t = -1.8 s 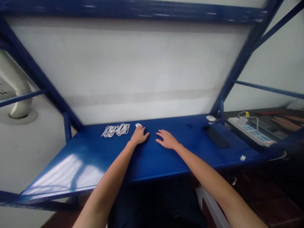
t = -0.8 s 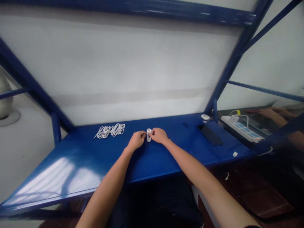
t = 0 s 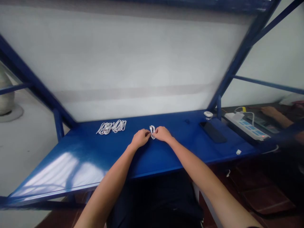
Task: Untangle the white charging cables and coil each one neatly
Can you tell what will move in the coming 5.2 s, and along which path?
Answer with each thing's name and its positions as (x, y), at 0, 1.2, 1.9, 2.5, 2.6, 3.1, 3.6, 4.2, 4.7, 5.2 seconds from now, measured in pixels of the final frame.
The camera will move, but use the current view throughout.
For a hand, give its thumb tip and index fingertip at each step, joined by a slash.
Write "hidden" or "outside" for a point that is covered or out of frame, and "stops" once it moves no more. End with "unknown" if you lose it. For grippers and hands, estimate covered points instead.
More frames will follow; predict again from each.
white charging cable: (152, 132) (153, 132) (151, 131) (152, 128) (153, 128) (155, 129) (156, 132) (156, 133) (147, 137) (147, 137)
left hand: (150, 134)/(151, 134) (152, 135)/(152, 133) (145, 131)/(148, 128) (145, 132)/(146, 131) (146, 132)/(147, 132) (155, 137)/(157, 132) (150, 134)/(150, 134) (141, 134)/(143, 133) (110, 146)/(111, 144) (103, 147)/(103, 146)
right hand: (154, 134)/(155, 136) (156, 130)/(155, 132) (151, 132)/(152, 132) (156, 130)/(155, 133) (156, 129)/(156, 132) (156, 129)/(157, 131) (161, 133)/(163, 135) (169, 130)/(169, 132) (179, 132)/(180, 134) (181, 131)/(181, 128)

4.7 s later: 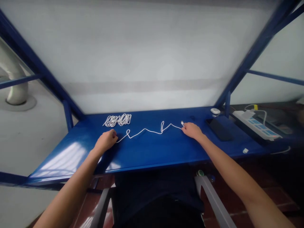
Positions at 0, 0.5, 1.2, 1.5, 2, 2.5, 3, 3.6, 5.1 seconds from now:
white charging cable: (151, 131) (151, 131) (154, 129) (150, 131) (147, 136) (150, 133) (146, 128) (149, 132) (151, 131)
left hand: (115, 137)/(117, 136) (109, 138)/(109, 137) (119, 134)/(119, 134) (98, 139)/(98, 139) (92, 141)/(92, 141) (129, 127)/(130, 125) (170, 144)/(172, 136) (136, 128)/(137, 126) (148, 134)/(153, 133)
right hand: (184, 127)/(184, 130) (185, 127)/(186, 124) (187, 127)/(185, 125) (195, 128)/(193, 126) (196, 128)/(195, 127) (186, 129)/(183, 128) (172, 129)/(173, 131) (163, 133)/(164, 128) (154, 133)/(153, 135)

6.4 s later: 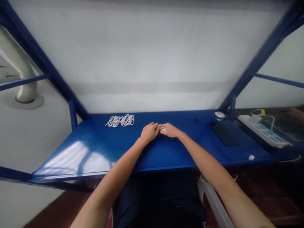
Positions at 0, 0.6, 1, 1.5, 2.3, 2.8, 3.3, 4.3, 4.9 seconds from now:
white charging cable: (161, 129) (159, 126) (160, 128) (165, 130) (173, 135) (166, 125) (165, 123) (157, 119) (156, 118)
small black twist tie: hidden hidden hidden hidden hidden hidden (194, 117) (160, 124) hidden
left hand: (159, 125)/(157, 130) (157, 120)/(158, 126) (161, 123)/(161, 128) (158, 120)/(159, 130) (172, 137)/(169, 134) (166, 126)/(164, 133) (165, 125)/(162, 132) (157, 121)/(159, 126) (158, 120)/(158, 126)
right hand: (160, 131)/(162, 133) (160, 120)/(159, 125) (161, 120)/(164, 128) (160, 122)/(159, 129) (166, 132)/(174, 137) (194, 120)/(191, 118) (193, 117)/(192, 117) (159, 126)/(157, 125) (164, 127)/(162, 130)

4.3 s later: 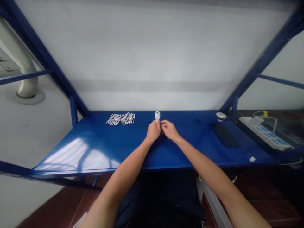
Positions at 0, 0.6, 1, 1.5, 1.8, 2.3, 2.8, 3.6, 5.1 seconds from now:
white charging cable: (158, 118) (158, 117) (156, 117) (157, 118) (158, 118) (159, 121) (157, 120) (157, 117) (166, 120)
left hand: (158, 120)/(159, 126) (159, 119)/(159, 125) (157, 120)/(154, 124) (157, 121)/(155, 125) (158, 121)/(156, 125) (159, 123)/(159, 128) (157, 122)/(157, 127) (157, 119)/(158, 125) (167, 121)/(164, 128)
right hand: (160, 125)/(158, 124) (165, 126)/(163, 129) (161, 128)/(164, 137) (162, 127)/(163, 135) (161, 130)/(162, 137) (163, 128)/(158, 127) (162, 127)/(159, 128) (164, 125)/(160, 125) (165, 122)/(165, 117)

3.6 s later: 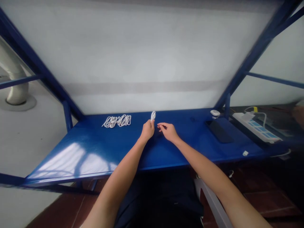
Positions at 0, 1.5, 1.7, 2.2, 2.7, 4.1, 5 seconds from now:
white charging cable: (153, 118) (161, 120) (162, 121) (163, 122) (161, 123) stops
left hand: (154, 120)/(154, 126) (163, 121)/(160, 128) (163, 123)/(161, 129) (163, 122)/(162, 127) (160, 125)/(161, 128) (161, 129)/(160, 130) (162, 124)/(160, 130)
right hand: (160, 126)/(156, 125) (161, 122)/(161, 117) (161, 123)/(160, 122) (162, 125)/(162, 124) (159, 127)/(162, 129) stops

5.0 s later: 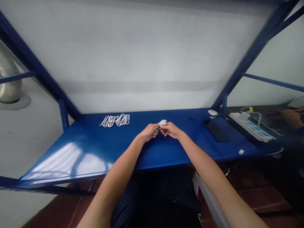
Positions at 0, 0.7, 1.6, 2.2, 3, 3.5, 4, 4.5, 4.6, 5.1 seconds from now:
left hand: (160, 124)/(158, 129) (155, 122)/(155, 126) (160, 123)/(159, 128) (160, 123)/(158, 127) (158, 122)/(157, 127) (160, 124)/(158, 127) (155, 126)/(155, 125) (155, 129)/(153, 122) (155, 130)/(150, 121) (155, 131)/(148, 121)
right hand: (158, 126)/(160, 129) (159, 127)/(157, 125) (160, 126)/(162, 127) (160, 124)/(160, 127) (160, 125)/(159, 125) (159, 126)/(159, 126) (161, 125)/(161, 121) (161, 127)/(163, 121) (162, 127)/(165, 119) (162, 128)/(166, 120)

